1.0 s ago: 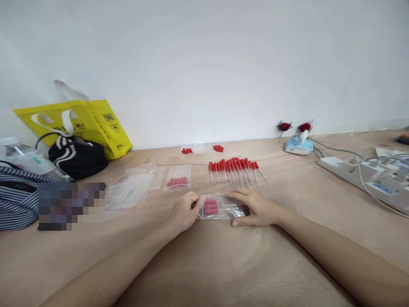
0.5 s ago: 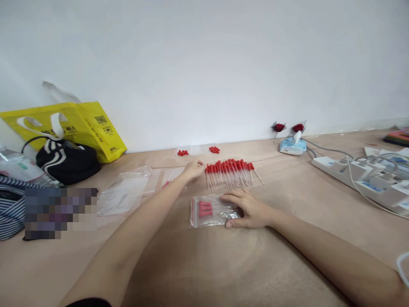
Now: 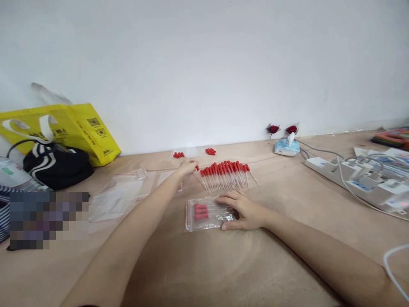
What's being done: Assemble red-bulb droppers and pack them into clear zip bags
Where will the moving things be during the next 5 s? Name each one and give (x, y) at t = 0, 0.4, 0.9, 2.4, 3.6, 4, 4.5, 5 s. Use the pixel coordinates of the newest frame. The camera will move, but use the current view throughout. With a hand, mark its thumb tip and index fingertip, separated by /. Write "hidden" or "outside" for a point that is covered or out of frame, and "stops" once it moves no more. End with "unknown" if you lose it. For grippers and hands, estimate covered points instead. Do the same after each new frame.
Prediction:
red-bulb dropper: (187, 189) (165, 205) (173, 207) (206, 209) hidden hidden hidden hidden
red-bulb dropper: hidden hidden hidden (204, 180) (204, 180) (176, 181) (166, 209) (183, 229)

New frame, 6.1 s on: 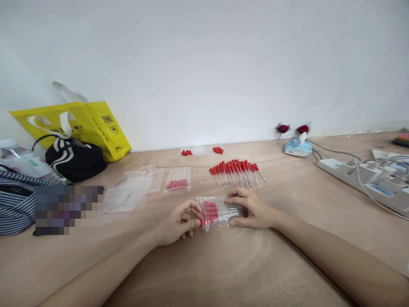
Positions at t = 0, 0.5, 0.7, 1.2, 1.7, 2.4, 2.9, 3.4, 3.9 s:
clear zip bag of droppers: (219, 211) (219, 212) (219, 214) (217, 205) (215, 208) (215, 209) (200, 197) (176, 179) (178, 178)
left hand: (204, 221)/(199, 215) (206, 222)/(204, 227) (211, 240)/(207, 225) (197, 210)/(193, 215) (198, 215)/(191, 221) (202, 203)/(193, 208) (185, 194)/(177, 184) (176, 179)/(173, 174) (143, 193)/(132, 193)
right hand: (232, 228)/(224, 203) (232, 228)/(224, 203) (232, 229)/(224, 203) (231, 222)/(225, 199) stops

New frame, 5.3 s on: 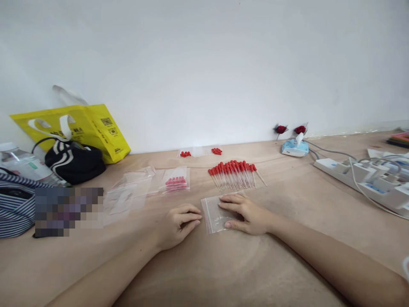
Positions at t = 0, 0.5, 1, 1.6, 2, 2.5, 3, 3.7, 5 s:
red-bulb dropper: hidden hidden hidden hidden (213, 178) (213, 178) (196, 182) (201, 205) (218, 214)
left hand: (197, 219)/(205, 218) (203, 225)/(215, 214) (206, 236)/(219, 214) (206, 239)/(220, 229) (199, 205)/(202, 208) (213, 167)/(211, 169) (195, 170)/(190, 171) (200, 203)/(190, 201) (203, 210)/(200, 211)

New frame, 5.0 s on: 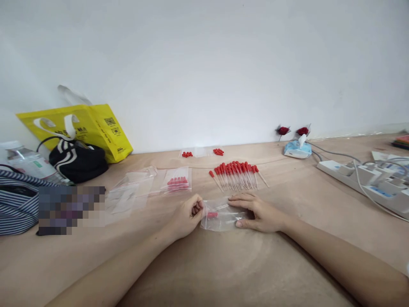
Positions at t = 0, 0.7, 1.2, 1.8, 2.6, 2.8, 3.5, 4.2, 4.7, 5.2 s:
red-bulb dropper: (215, 179) (213, 179) (215, 184) (182, 208) (194, 205) (194, 206) (205, 212) (216, 208) hidden hidden
red-bulb dropper: hidden hidden hidden hidden hidden hidden hidden (219, 176) (219, 176) (201, 186)
left hand: (205, 210)/(202, 212) (210, 178)/(215, 178) (210, 182)/(212, 182) (174, 207)/(178, 209) (187, 207)/(190, 206) (185, 208)/(192, 207) (194, 212)/(197, 211) (205, 214)/(202, 199) (217, 175)/(217, 173) unknown

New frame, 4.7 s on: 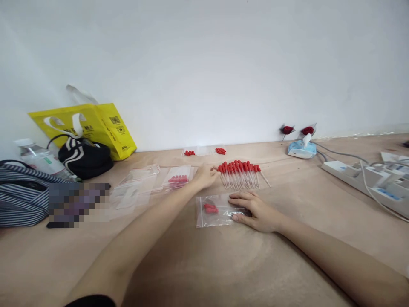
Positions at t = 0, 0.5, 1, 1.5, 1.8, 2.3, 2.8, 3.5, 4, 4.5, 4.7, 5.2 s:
red-bulb dropper: (221, 175) (202, 184) (178, 195) (181, 203) (187, 204) (210, 219) (216, 215) stops
red-bulb dropper: hidden hidden hidden hidden hidden hidden (221, 176) (220, 175) (221, 167) (173, 197) (178, 196) (183, 196)

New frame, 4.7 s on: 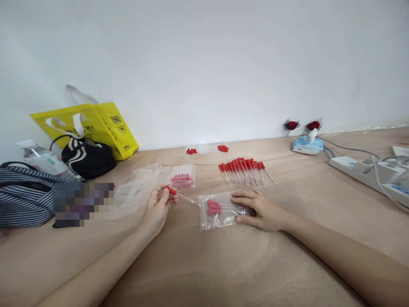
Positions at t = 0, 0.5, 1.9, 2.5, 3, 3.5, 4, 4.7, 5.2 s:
red-bulb dropper: (181, 195) (186, 195) (201, 203) (215, 201) (219, 202) stops
red-bulb dropper: hidden hidden hidden hidden (224, 174) (224, 174) (222, 169) (183, 199) (180, 197)
left hand: (171, 187)/(168, 187) (176, 194)/(173, 193) (196, 207)/(192, 203) (203, 202)/(201, 194) (202, 203)/(205, 191) (229, 164)/(223, 165) (221, 156)/(220, 156) (173, 189)/(171, 187) (172, 189)/(169, 187)

